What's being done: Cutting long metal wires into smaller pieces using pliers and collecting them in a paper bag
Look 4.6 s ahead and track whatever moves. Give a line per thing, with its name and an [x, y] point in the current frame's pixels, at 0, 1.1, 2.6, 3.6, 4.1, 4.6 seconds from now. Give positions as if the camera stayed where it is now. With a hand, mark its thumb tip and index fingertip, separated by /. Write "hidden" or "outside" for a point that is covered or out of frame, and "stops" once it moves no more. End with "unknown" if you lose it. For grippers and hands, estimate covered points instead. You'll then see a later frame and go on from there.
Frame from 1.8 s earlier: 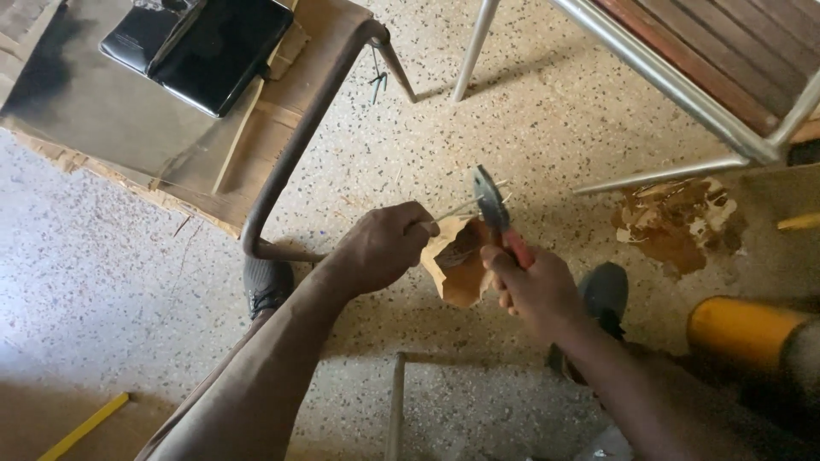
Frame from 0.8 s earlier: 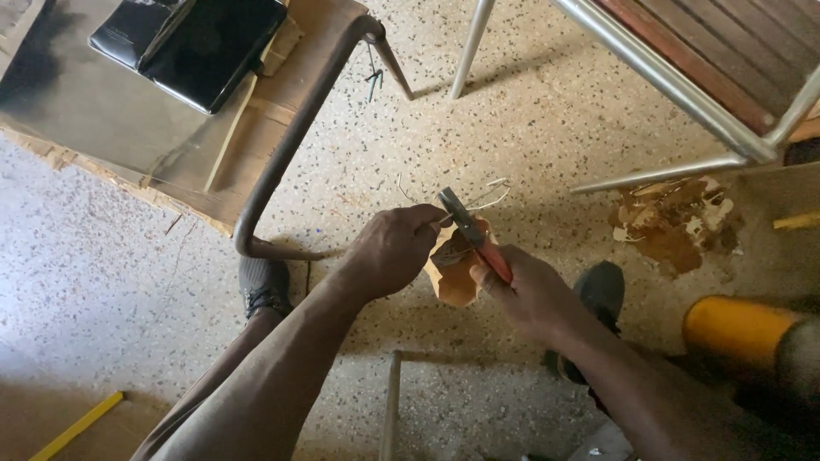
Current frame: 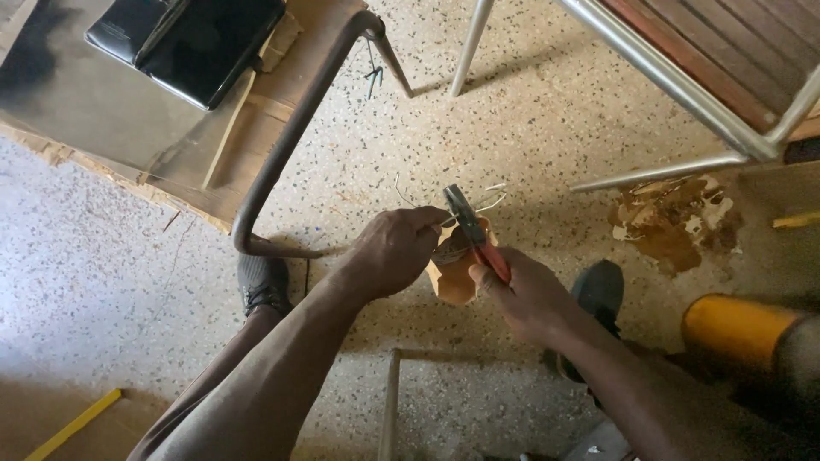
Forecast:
red-handled pliers: [477, 234] [494, 218] [478, 234] [469, 238] [476, 237] [476, 235]
left hand: [437, 228]/[453, 218] [430, 223]/[438, 226] [438, 222]/[446, 222] [431, 229]/[441, 229] [423, 219]/[441, 231] [432, 223]/[441, 232]
right hand: [477, 262]/[482, 260] [484, 250]/[488, 279] [467, 260]/[486, 299] [467, 266]/[475, 261] [478, 267]/[482, 291] [467, 262]/[481, 285]

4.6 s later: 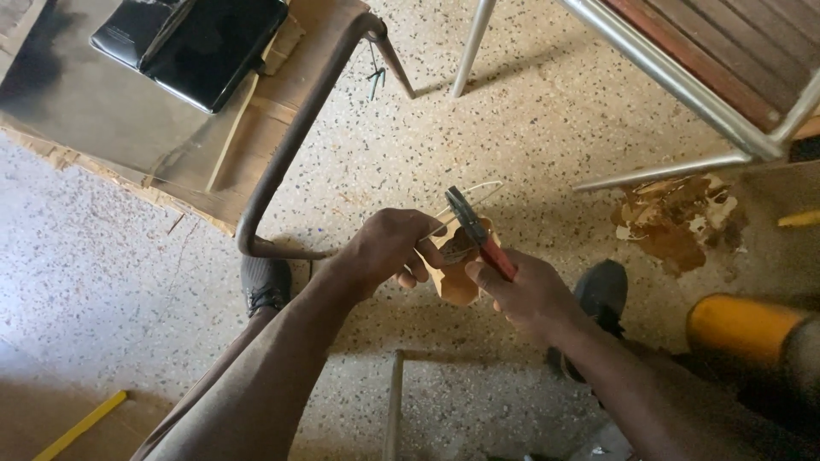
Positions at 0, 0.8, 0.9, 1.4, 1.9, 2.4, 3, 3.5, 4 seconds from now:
red-handled pliers: [479, 236] [482, 231] [479, 229] [466, 243] [465, 246] [457, 251] [549, 209] [548, 195] [565, 207]
short bent metal wire: [442, 225] [444, 217] [441, 215] [439, 217] [437, 220] [422, 228] hidden hidden hidden
left hand: [435, 224]/[444, 233] [426, 226]/[441, 235] [424, 229]/[437, 235] [432, 229]/[442, 235] [428, 231]/[439, 233] [419, 231]/[427, 240] [382, 261]/[387, 239] [564, 124]/[569, 110] outside
right hand: [471, 263]/[485, 286] [471, 263]/[480, 290] [475, 260]/[479, 280] [465, 266]/[463, 258] [462, 277]/[466, 292] [458, 274]/[464, 282] [549, 232]/[545, 220] [555, 231]/[554, 223] [566, 236]/[574, 264]

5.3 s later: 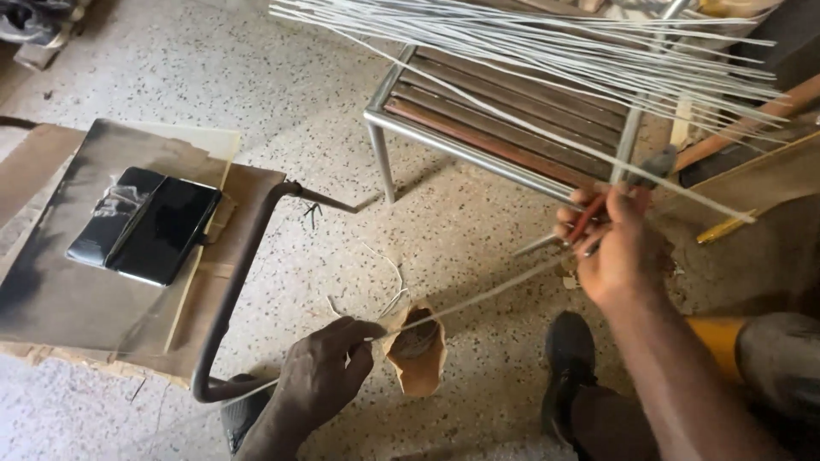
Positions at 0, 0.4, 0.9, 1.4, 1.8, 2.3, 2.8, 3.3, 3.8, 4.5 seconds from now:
red-handled pliers: [615, 195] [607, 211] [610, 235] [518, 261] [441, 295] [417, 285] [385, 319] [397, 315] [392, 322] [408, 312]
long metal wire: [410, 325] [397, 338] [385, 329] [388, 339] [335, 347] [285, 359] [265, 411] [258, 401] [254, 416] [251, 419]
left hand: [364, 348]/[384, 333] [349, 359]/[367, 355] [353, 347]/[347, 362] [379, 345]/[391, 348] [372, 319]/[395, 310] [327, 336]/[336, 324] [345, 326]/[356, 319] [355, 315]/[367, 307] [353, 317]/[360, 316] [353, 332]/[368, 315]
right hand: [621, 182]/[607, 176] [617, 195]/[597, 196] [606, 230]/[614, 230] [506, 268]/[506, 260] [425, 313]/[420, 315] [416, 310]/[415, 302] [387, 347]/[388, 322] [410, 338]/[400, 323] [402, 354]/[396, 342] [413, 338]/[422, 333]

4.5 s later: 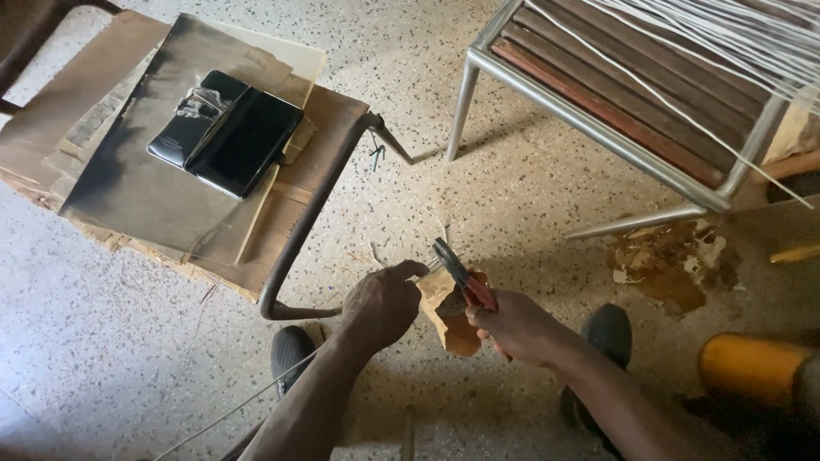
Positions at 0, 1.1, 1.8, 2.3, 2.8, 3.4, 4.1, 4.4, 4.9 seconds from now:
red-handled pliers: [464, 278] [457, 282] [451, 280] [456, 275] [452, 275] [448, 277] [455, 261] [442, 274] [438, 279]
long metal wire: [315, 353] [275, 401] [275, 390] [300, 361] [296, 369] [295, 375] [252, 398] [235, 430] [219, 454]
left hand: [411, 287]/[427, 273] [410, 283]/[422, 271] [405, 275]/[426, 263] [416, 274]/[433, 258] [412, 273]/[428, 261] [413, 274]/[426, 267] [399, 269]/[411, 266] [406, 269]/[417, 264] [408, 271]/[418, 266]
right hand: [468, 304]/[472, 301] [468, 308]/[468, 305] [460, 307]/[453, 295] [453, 304]/[459, 320] [450, 306]/[457, 322] [439, 307]/[459, 329] [462, 289]/[464, 313] [447, 303]/[448, 302] [438, 308]/[442, 315]

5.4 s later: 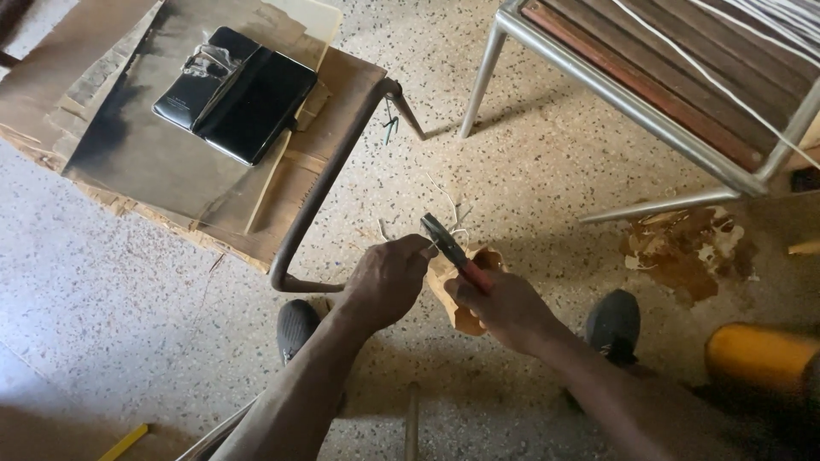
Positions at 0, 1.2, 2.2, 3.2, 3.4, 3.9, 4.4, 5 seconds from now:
red-handled pliers: [457, 256] [488, 233] [455, 252] [462, 249] [465, 250] [462, 251] [451, 255] [447, 260]
long metal wire: [250, 403] [362, 293] [266, 374] [275, 361] [283, 355] [278, 354] [265, 369] [425, 248]
left hand: [428, 253]/[436, 250] [422, 229]/[419, 215] [414, 245]/[426, 240] [412, 246]/[426, 239] [418, 246]/[430, 239] [414, 249]/[425, 241] [404, 248]/[417, 241] [408, 251]/[421, 248]
right hand: [454, 285]/[463, 307] [488, 261]/[495, 280] [461, 281]/[461, 292] [465, 273]/[466, 288] [459, 282]/[467, 298] [456, 283]/[466, 304] [457, 285]/[454, 296] [450, 288]/[458, 283]

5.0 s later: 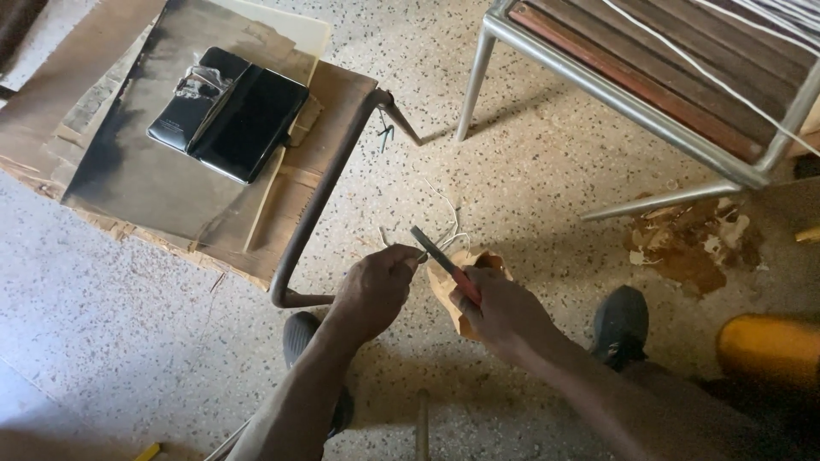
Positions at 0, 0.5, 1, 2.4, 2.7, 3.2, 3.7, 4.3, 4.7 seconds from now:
long metal wire: [424, 255] [421, 255] [415, 258] [417, 256] [416, 256] [419, 256] [413, 253] stops
left hand: [407, 260]/[421, 255] [410, 258]/[420, 261] [401, 266]/[413, 271] [405, 261]/[417, 262] [403, 260]/[420, 253] [409, 256]/[423, 250] [404, 260]/[415, 251] stops
right hand: [452, 294]/[459, 289] [451, 303]/[451, 296] [449, 299]/[458, 305] [449, 292]/[458, 302] [447, 297]/[453, 302] [443, 294]/[457, 309] [434, 292]/[450, 309] [445, 292]/[448, 297] [442, 290]/[448, 297]

